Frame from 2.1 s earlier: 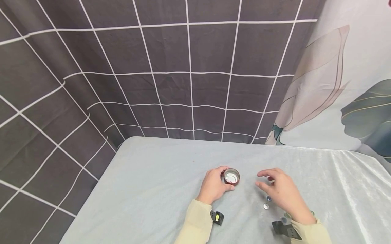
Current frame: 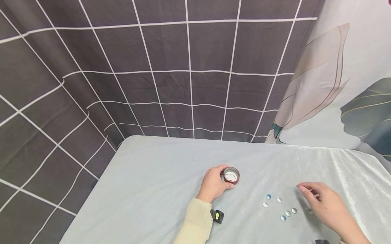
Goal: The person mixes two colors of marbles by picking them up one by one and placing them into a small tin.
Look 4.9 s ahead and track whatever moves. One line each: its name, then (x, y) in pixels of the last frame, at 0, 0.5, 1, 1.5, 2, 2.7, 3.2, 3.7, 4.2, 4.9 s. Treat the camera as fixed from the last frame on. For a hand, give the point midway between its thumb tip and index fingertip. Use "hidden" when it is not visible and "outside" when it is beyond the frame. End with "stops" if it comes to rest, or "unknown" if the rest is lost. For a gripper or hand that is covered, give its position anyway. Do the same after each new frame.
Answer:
green glass marble: (310, 211) (310, 211) (310, 211) (310, 211) (310, 211) (310, 211) (310, 209) (306, 204) (297, 197) (287, 191)
right hand: (304, 188) (308, 196) (308, 205) (309, 214) (311, 214) (312, 214) (312, 213) (310, 206) (301, 199) (291, 194)

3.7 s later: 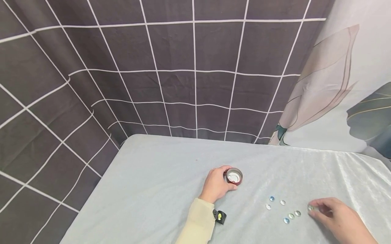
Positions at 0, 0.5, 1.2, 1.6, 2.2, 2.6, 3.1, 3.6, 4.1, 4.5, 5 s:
green glass marble: (310, 207) (302, 200) (291, 193) (285, 190) (276, 185) (271, 183) (265, 181) (259, 178) (254, 177) (249, 176) (245, 175)
right hand: (314, 209) (305, 202) (295, 196) (288, 193) (280, 187) (273, 186) (268, 184) (261, 181) (255, 180) (251, 179) (247, 177)

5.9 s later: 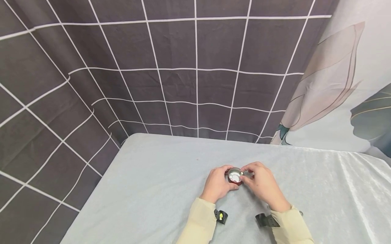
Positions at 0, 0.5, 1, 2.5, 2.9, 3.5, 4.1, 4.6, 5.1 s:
green glass marble: (242, 174) (239, 174) (237, 175) (234, 174) stops
right hand: (245, 176) (242, 177) (239, 178) (243, 176) (247, 176) (253, 177) (259, 180) (266, 182) (274, 186)

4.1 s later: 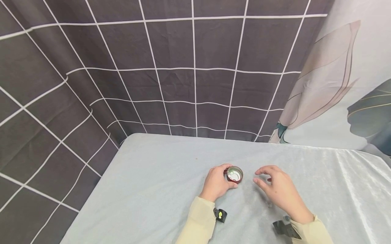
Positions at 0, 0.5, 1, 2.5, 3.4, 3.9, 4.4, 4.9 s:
right hand: (258, 178) (264, 180) (273, 184) (296, 194) (304, 208) (302, 214) stops

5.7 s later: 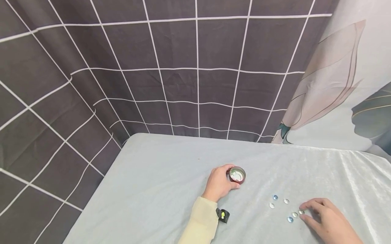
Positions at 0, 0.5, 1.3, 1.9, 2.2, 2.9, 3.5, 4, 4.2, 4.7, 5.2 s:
gray glass marble: (301, 212) (302, 211) (300, 206) (297, 202) (293, 200) (287, 194) (281, 189) (276, 186) (273, 185) (266, 182) (259, 179)
right hand: (304, 216) (306, 214) (305, 210) (301, 205) (297, 203) (290, 197) (283, 193) (278, 189) (276, 187) (268, 183) (262, 180)

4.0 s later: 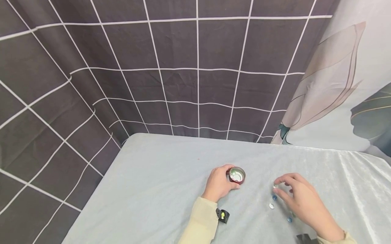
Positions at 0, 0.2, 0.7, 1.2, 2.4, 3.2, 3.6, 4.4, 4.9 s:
gray glass marble: (276, 186) (272, 185) (266, 182) (259, 179) (247, 175) (241, 174) (238, 174) stops
right hand: (278, 189) (275, 187) (268, 183) (261, 181) (249, 176) (243, 176) (242, 176) stops

